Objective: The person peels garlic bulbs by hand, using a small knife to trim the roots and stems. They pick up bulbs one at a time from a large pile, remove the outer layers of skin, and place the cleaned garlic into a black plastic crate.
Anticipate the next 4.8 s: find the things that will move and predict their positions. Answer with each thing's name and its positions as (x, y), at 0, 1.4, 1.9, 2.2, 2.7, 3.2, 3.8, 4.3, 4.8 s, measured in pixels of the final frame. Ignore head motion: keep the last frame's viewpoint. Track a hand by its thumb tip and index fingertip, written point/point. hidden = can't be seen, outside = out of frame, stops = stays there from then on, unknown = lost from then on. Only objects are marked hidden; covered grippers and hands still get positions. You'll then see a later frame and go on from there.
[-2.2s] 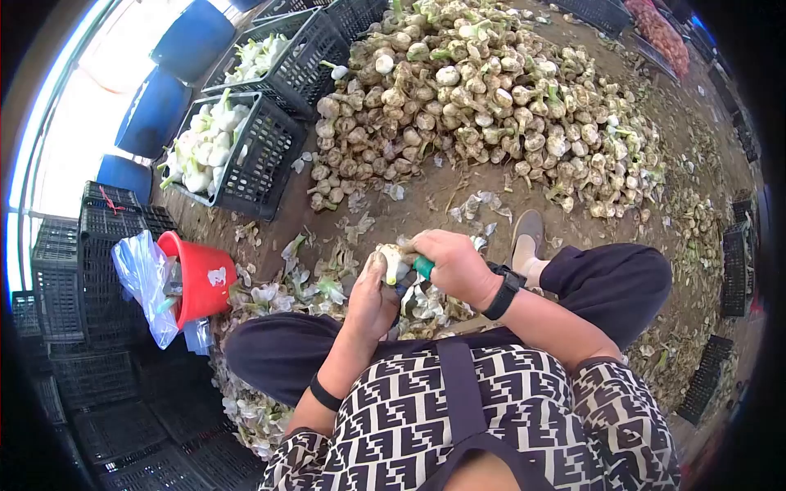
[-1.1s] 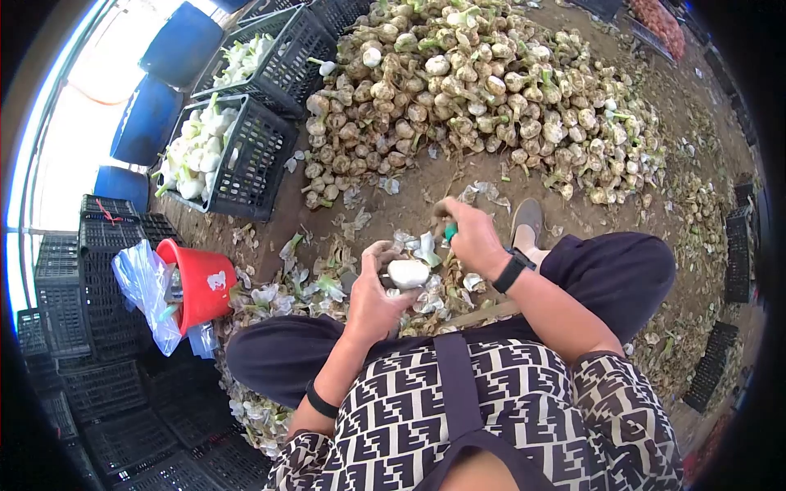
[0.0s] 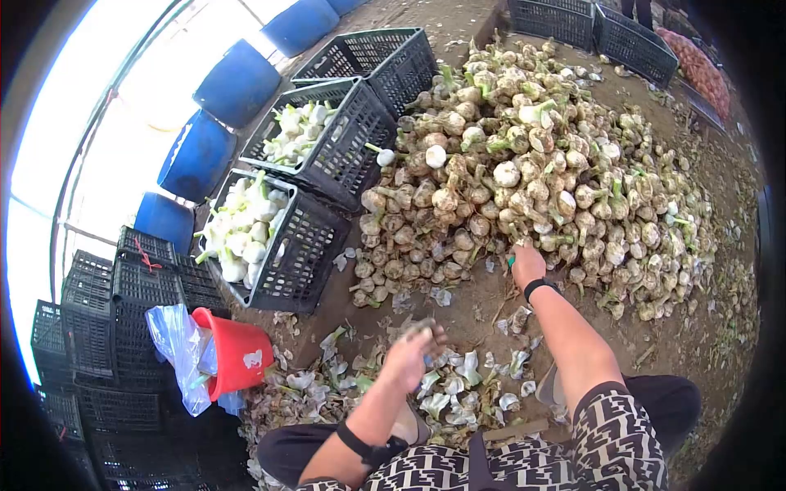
garlic bulb with pale stem: hidden (448, 395) (451, 429) (443, 433) (441, 437) (441, 433) (454, 453) (440, 440) (441, 442)
small blue knife: hidden hidden hidden (424, 443) (431, 462) hidden hidden (433, 463) (432, 459)
left hand: (428, 331)/(433, 323) (450, 391)/(459, 379) (447, 439)/(447, 406) (455, 448)/(436, 409) (427, 430)/(448, 423) (420, 427)/(438, 416) (443, 464)/(457, 433) (429, 451)/(440, 423) (434, 444)/(444, 421)
right hand: (518, 261)/(516, 252) (457, 412)/(450, 380) (469, 434)/(475, 421) (459, 439)/(462, 428) (464, 437)/(461, 423) (471, 435)/(469, 409) (484, 448)/(469, 443) (474, 452)/(474, 430) (474, 451)/(470, 446)

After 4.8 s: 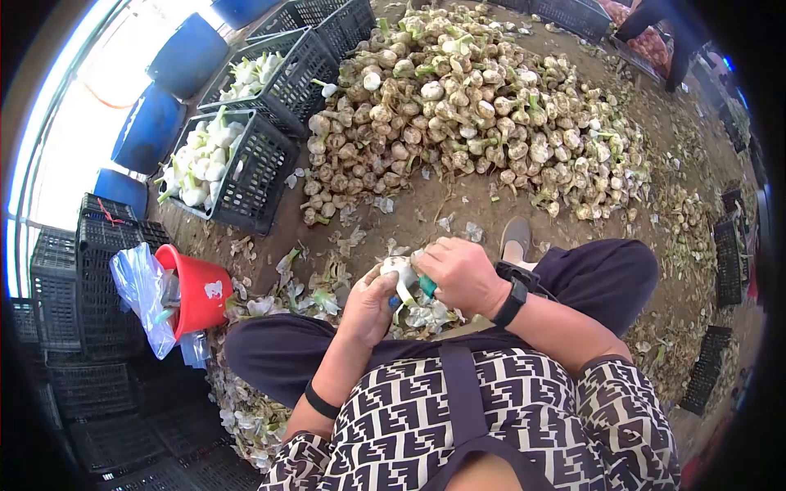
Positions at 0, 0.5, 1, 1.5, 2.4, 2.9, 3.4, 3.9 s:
garlic bulb with pale stem: (398, 273) (395, 280) (299, 102) hidden hidden hidden hidden hidden
small blue knife: (394, 302) hidden hidden hidden hidden hidden (335, 128) (364, 94)
left hand: (392, 275)/(398, 259) (403, 293)/(378, 258) (363, 296)/(350, 271) (282, 336)/(265, 315) (287, 391)/(231, 348) (266, 334)/(224, 298) (389, 153)/(385, 126) (405, 106)/(401, 85)
right hand: (431, 274)/(426, 266) (415, 269)/(404, 245) (337, 98)/(322, 110) (456, 236)/(452, 240) (468, 238)/(465, 235) (455, 338)/(456, 333) (465, 304)/(466, 306) (458, 305)/(461, 307)

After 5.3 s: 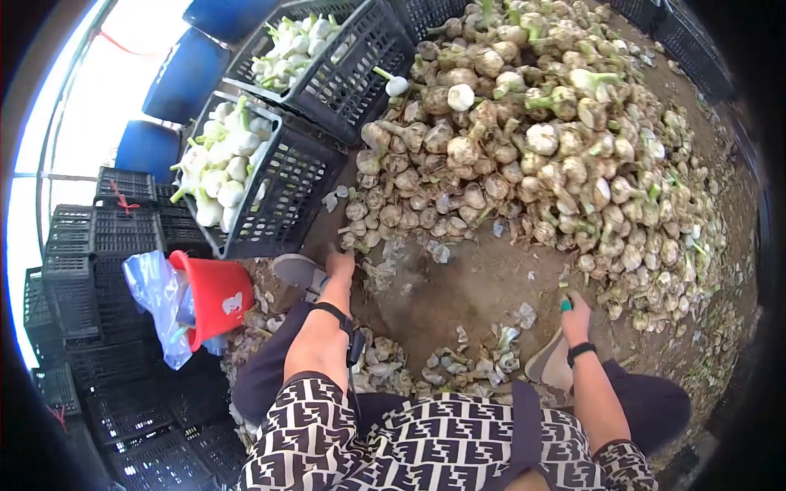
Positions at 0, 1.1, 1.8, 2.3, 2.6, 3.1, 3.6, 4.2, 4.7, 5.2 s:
large garlic bulb with green stem: hidden (493, 359) (484, 380) (487, 394) (486, 392) (466, 379) (461, 386) (456, 397) (460, 400) (458, 381)
small blue knife: hidden hidden (437, 358) (470, 432) (474, 421) (454, 407) (436, 428) hidden hidden (419, 365)
left hand: (358, 250)/(347, 249) (492, 373)/(482, 335) (483, 390)/(478, 372) (465, 392)/(498, 386) (477, 400)/(491, 366) (448, 387)/(471, 357) (450, 391)/(467, 359) (441, 388)/(463, 369) (463, 434)/(466, 382) (458, 396)/(449, 344)
right hand: (563, 298)/(565, 292) (519, 357)/(511, 346) (503, 372)/(500, 362) (522, 385)/(531, 367) (514, 386)/(522, 376) (499, 387)/(509, 356) (496, 395)/(493, 381) (486, 408)/(487, 392) (503, 381)/(501, 377) (464, 405)/(466, 365)

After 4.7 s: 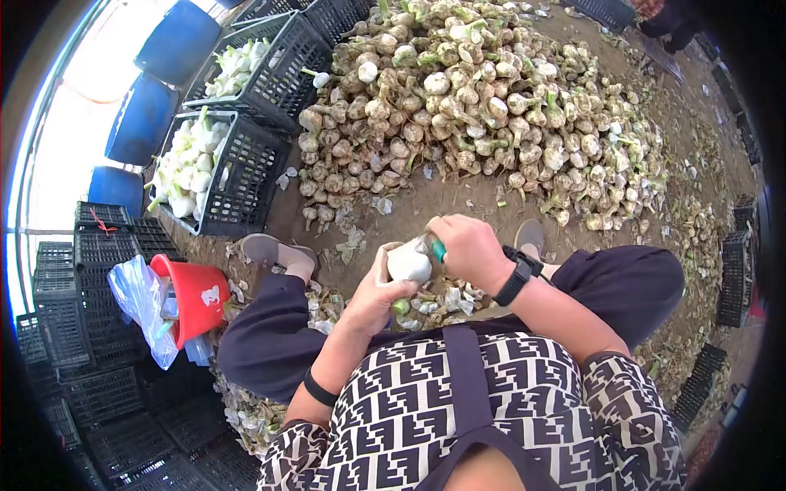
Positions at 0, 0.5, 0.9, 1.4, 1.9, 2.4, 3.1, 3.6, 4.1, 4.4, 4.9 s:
large garlic bulb with green stem: (409, 265) (403, 253) (420, 231) hidden hidden hidden hidden hidden hidden hidden hidden
small garlic bulb: hidden hidden hidden hidden (404, 198) (426, 241) (405, 244) (388, 261) (378, 247) (387, 255) (400, 260)
small blue knife: hidden (367, 252) (374, 251) (382, 250) (389, 249) (408, 259) (402, 276) (409, 271) (387, 295) (387, 311) (374, 279)
left hand: (419, 290)/(409, 248) (411, 273)/(387, 227) (392, 219)/(390, 204) (323, 215)/(312, 207) (404, 206)/(404, 189) (447, 259)/(415, 230) (388, 247)/(403, 230) (367, 269)/(386, 234) (375, 246)/(377, 229) (385, 254)/(392, 239) (406, 269)/(402, 244)
right hand: (443, 241)/(438, 235) (414, 270)/(402, 227) (413, 208)/(407, 212) (279, 131)/(280, 127) (425, 212)/(423, 201) (437, 235)/(442, 228) (420, 250)/(421, 242) (478, 179)/(461, 179) (405, 248)/(396, 230) (417, 251)/(411, 241) (426, 248)/(420, 234)

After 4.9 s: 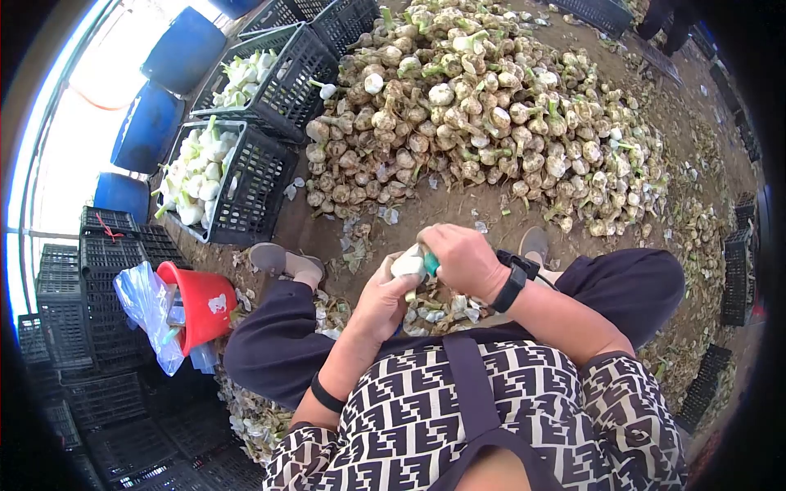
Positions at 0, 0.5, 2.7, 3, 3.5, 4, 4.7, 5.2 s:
small blue knife: (383, 285) (371, 256) hidden hidden hidden hidden hidden (376, 245)
left hand: (415, 275)/(411, 251) (416, 282)/(395, 240) unknown

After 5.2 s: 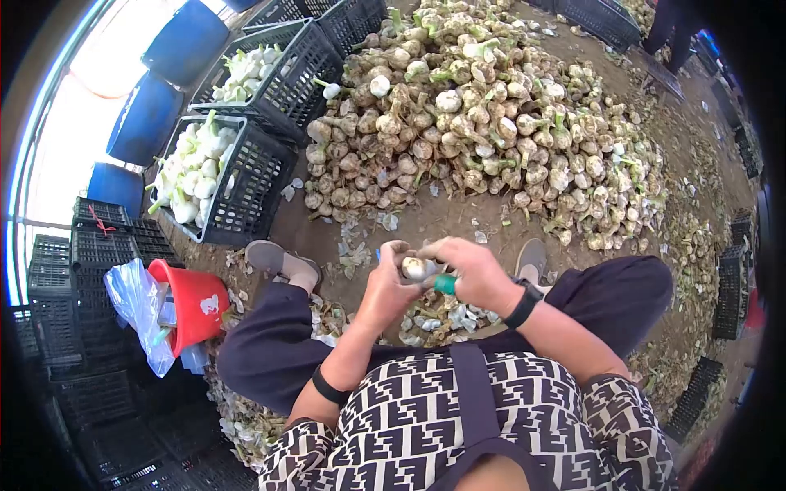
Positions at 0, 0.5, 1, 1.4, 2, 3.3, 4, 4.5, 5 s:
small garlic bulb: (416, 268) (419, 263) (416, 267) (426, 279) (230, 40) hidden hidden hidden hidden
garlic bulb with long stem: hidden hidden hidden hidden hidden (426, 263) (419, 265) (413, 272) (392, 256)
small blue knife: (379, 255) (376, 251) (372, 247) (381, 255) (310, 171) (400, 279) (411, 291) (411, 304) (406, 285)
left hand: (425, 282)/(403, 247) (427, 280)/(408, 249) (419, 281)/(409, 241) (426, 287)/(413, 251) (280, 135)/(294, 130) (435, 286)/(411, 241) (395, 250)/(413, 242) (399, 267)/(419, 248) (375, 248)/(395, 241)
right hand: (434, 276)/(427, 254) (446, 261)/(437, 250) (438, 268)/(433, 258) (450, 266)/(451, 262) (462, 264)/(456, 259) (440, 261)/(429, 257) (438, 270)/(428, 263) (473, 226)/(457, 223) (423, 257)/(415, 239)

